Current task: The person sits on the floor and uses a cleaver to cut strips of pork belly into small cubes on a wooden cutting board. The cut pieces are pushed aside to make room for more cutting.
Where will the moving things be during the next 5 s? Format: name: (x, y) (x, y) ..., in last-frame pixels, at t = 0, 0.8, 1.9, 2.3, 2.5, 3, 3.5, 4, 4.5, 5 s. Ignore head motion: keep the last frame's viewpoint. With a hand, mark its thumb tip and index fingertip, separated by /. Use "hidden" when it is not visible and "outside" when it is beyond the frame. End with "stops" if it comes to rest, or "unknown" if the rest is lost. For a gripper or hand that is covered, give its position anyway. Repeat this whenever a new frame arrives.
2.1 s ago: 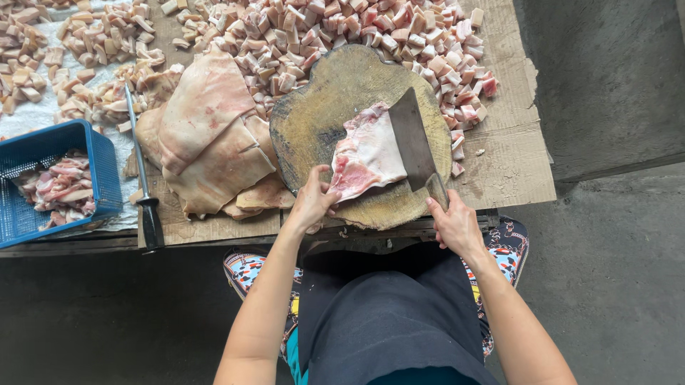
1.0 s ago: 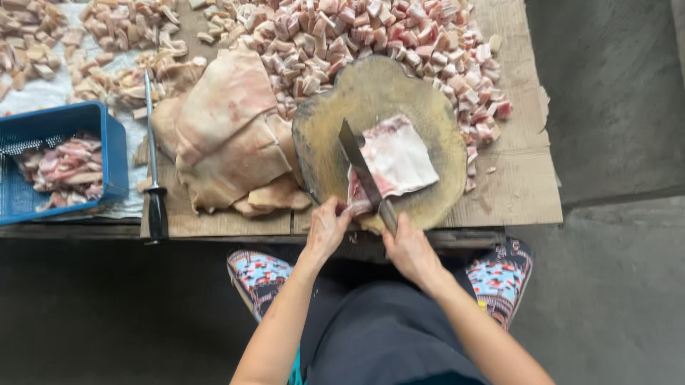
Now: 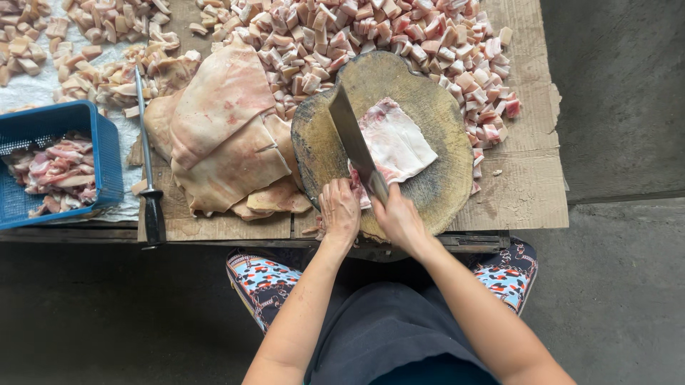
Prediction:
steel cleaver with wooden handle: (352, 137) (397, 170) (403, 103) (372, 172) (386, 129) (364, 171) (451, 161) (453, 169) (455, 178) (475, 177)
white and pink pork belly slab: (394, 144) (432, 145) stops
short reddish pork strip: hidden (356, 199) (359, 193) (352, 192) (360, 194) (352, 202) (372, 181) (390, 164) (186, 200) hidden
left hand: (359, 189)/(350, 183) (350, 191)/(345, 174) (345, 186)/(342, 183) (337, 185)/(333, 184) (350, 205)/(344, 205) (347, 205)/(341, 205) (371, 143)/(347, 133) (402, 178)/(397, 165) (179, 226)/(186, 201) (299, 70)/(300, 80)
right hand: (375, 198)/(390, 192) (421, 230)/(433, 224) (412, 219)/(425, 217) (403, 232)/(412, 228) (413, 218)/(423, 216) (396, 231)/(403, 234) (455, 227)/(463, 230) (453, 233)/(466, 239) (451, 243)/(463, 248) (457, 239)/(464, 248)

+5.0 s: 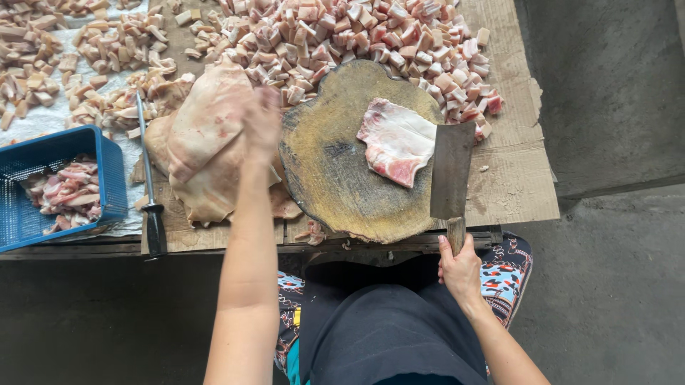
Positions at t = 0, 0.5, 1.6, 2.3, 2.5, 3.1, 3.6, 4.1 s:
steel cleaver with wooden handle: (452, 174) (446, 172) (350, 110) (337, 128) (348, 138) (357, 178) (375, 173) (351, 164)
white and pink pork belly slab: (397, 141) (399, 140) (360, 180) (377, 175) (371, 175) (384, 180) stops
long pale pink pork strip: hidden hidden hidden hidden (344, 186) (316, 178) (346, 190) (342, 189)
left hand: (275, 91)/(278, 100) (377, 146)/(365, 142) (320, 164)/(312, 156) (346, 185)/(335, 173) (334, 176)/(326, 164) (318, 180)/(314, 171) (334, 196)/(328, 189) (326, 195)/(322, 189)
right hand: (440, 236)/(449, 245) (441, 234)/(451, 241) (382, 188)/(393, 190) (357, 180)/(373, 179) (375, 193)/(388, 193) (383, 235)/(398, 231) (400, 230)/(413, 230) (378, 218)/(391, 204)

